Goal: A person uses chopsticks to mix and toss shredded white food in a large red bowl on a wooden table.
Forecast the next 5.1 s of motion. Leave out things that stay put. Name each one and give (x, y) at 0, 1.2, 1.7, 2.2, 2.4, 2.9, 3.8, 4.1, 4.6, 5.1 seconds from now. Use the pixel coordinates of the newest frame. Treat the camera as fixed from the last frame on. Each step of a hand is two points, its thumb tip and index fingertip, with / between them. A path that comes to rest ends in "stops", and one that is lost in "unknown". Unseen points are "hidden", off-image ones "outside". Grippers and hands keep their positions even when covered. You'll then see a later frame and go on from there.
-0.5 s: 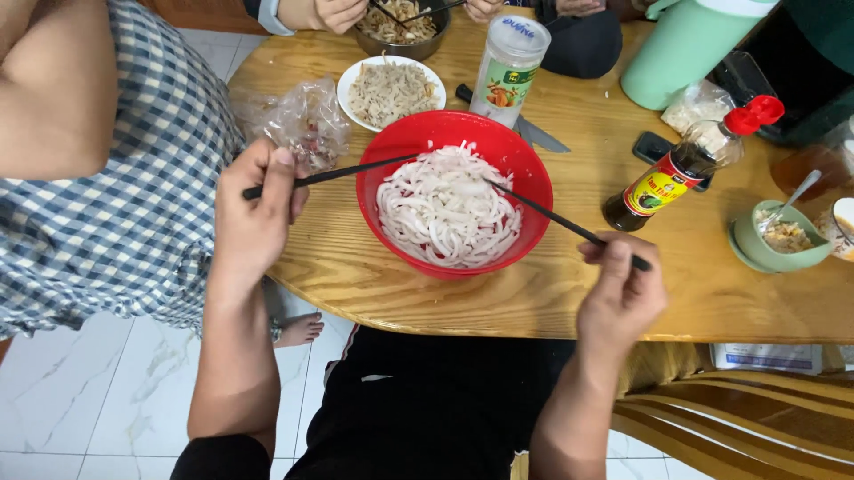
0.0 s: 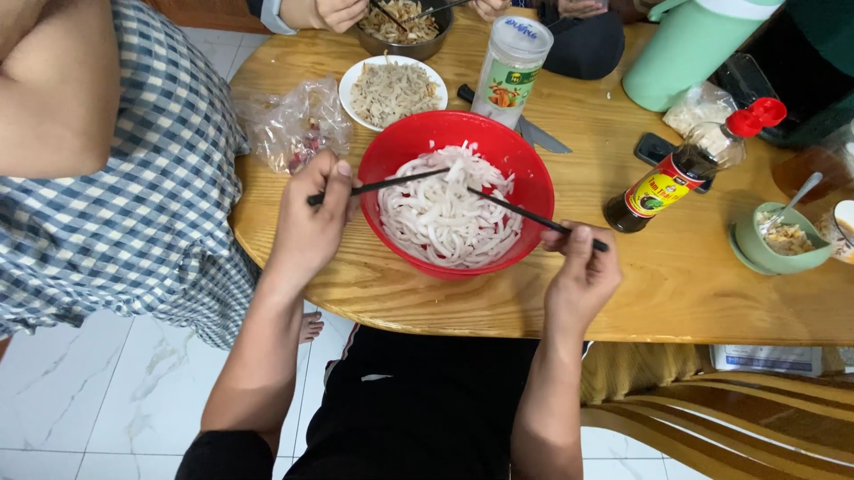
black chopstick: (379, 185) (340, 207) (349, 184) (373, 199) (373, 179) (378, 185) (357, 170) (304, 210) (372, 193) (301, 164)
black chopstick: (538, 219) (573, 252) (557, 214) (525, 222) (541, 211) (530, 211) (551, 214) (579, 192) (550, 203) (599, 244)
left hand: (342, 165)/(355, 195) (321, 194)/(326, 221) (309, 169)/(327, 196) (345, 180)/(355, 207) (325, 161)/(340, 192) (348, 160)/(361, 186) (306, 145)/(321, 171) (255, 173)/(271, 199) (346, 158)/(355, 186) (277, 137)/(279, 174)
right hand: (588, 227)/(565, 229) (637, 258)/(612, 269) (627, 242)/(603, 240) (583, 225)/(557, 229) (607, 233)/(582, 231) (570, 219)/(551, 220) (616, 231)/(592, 230) (633, 203)/(616, 208) (616, 199)/(589, 205) (678, 238)/(649, 246)

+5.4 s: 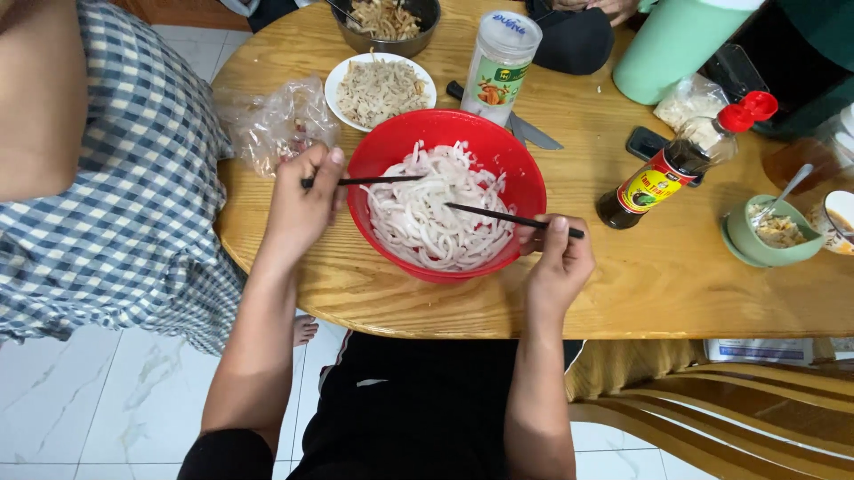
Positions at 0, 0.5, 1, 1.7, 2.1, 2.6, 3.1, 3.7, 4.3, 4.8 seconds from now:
black chopstick: (363, 181) (369, 167) (372, 182) (368, 216) (358, 182) (314, 218) (370, 221) (403, 191) (383, 223) (404, 195)
black chopstick: (514, 219) (514, 295) (465, 248) (505, 250) (502, 277) (569, 252) (539, 255) (481, 237) (518, 237) (512, 284)
shredded white food: (440, 208) (437, 207) (435, 210) (440, 215) (448, 215) (452, 219) (472, 219) (461, 218) (454, 218) (456, 225)
left hand: (333, 150)/(345, 181) (340, 148)/(340, 179) (338, 151)/(349, 182) (342, 189)/(349, 223) (350, 167)/(347, 199) (273, 204)/(280, 241) (339, 193)/(343, 221) (376, 174)/(374, 199) (364, 211)/(363, 239) (381, 181)/(361, 211)
right hand: (569, 219)/(545, 223) (576, 306)/(549, 310) (465, 273)/(466, 262) (555, 263)/(529, 269) (515, 285)/(518, 287) (606, 279)/(586, 271) (566, 277)/(548, 274) (493, 255)/(491, 249) (553, 246)/(536, 253) (528, 297)/(523, 298)

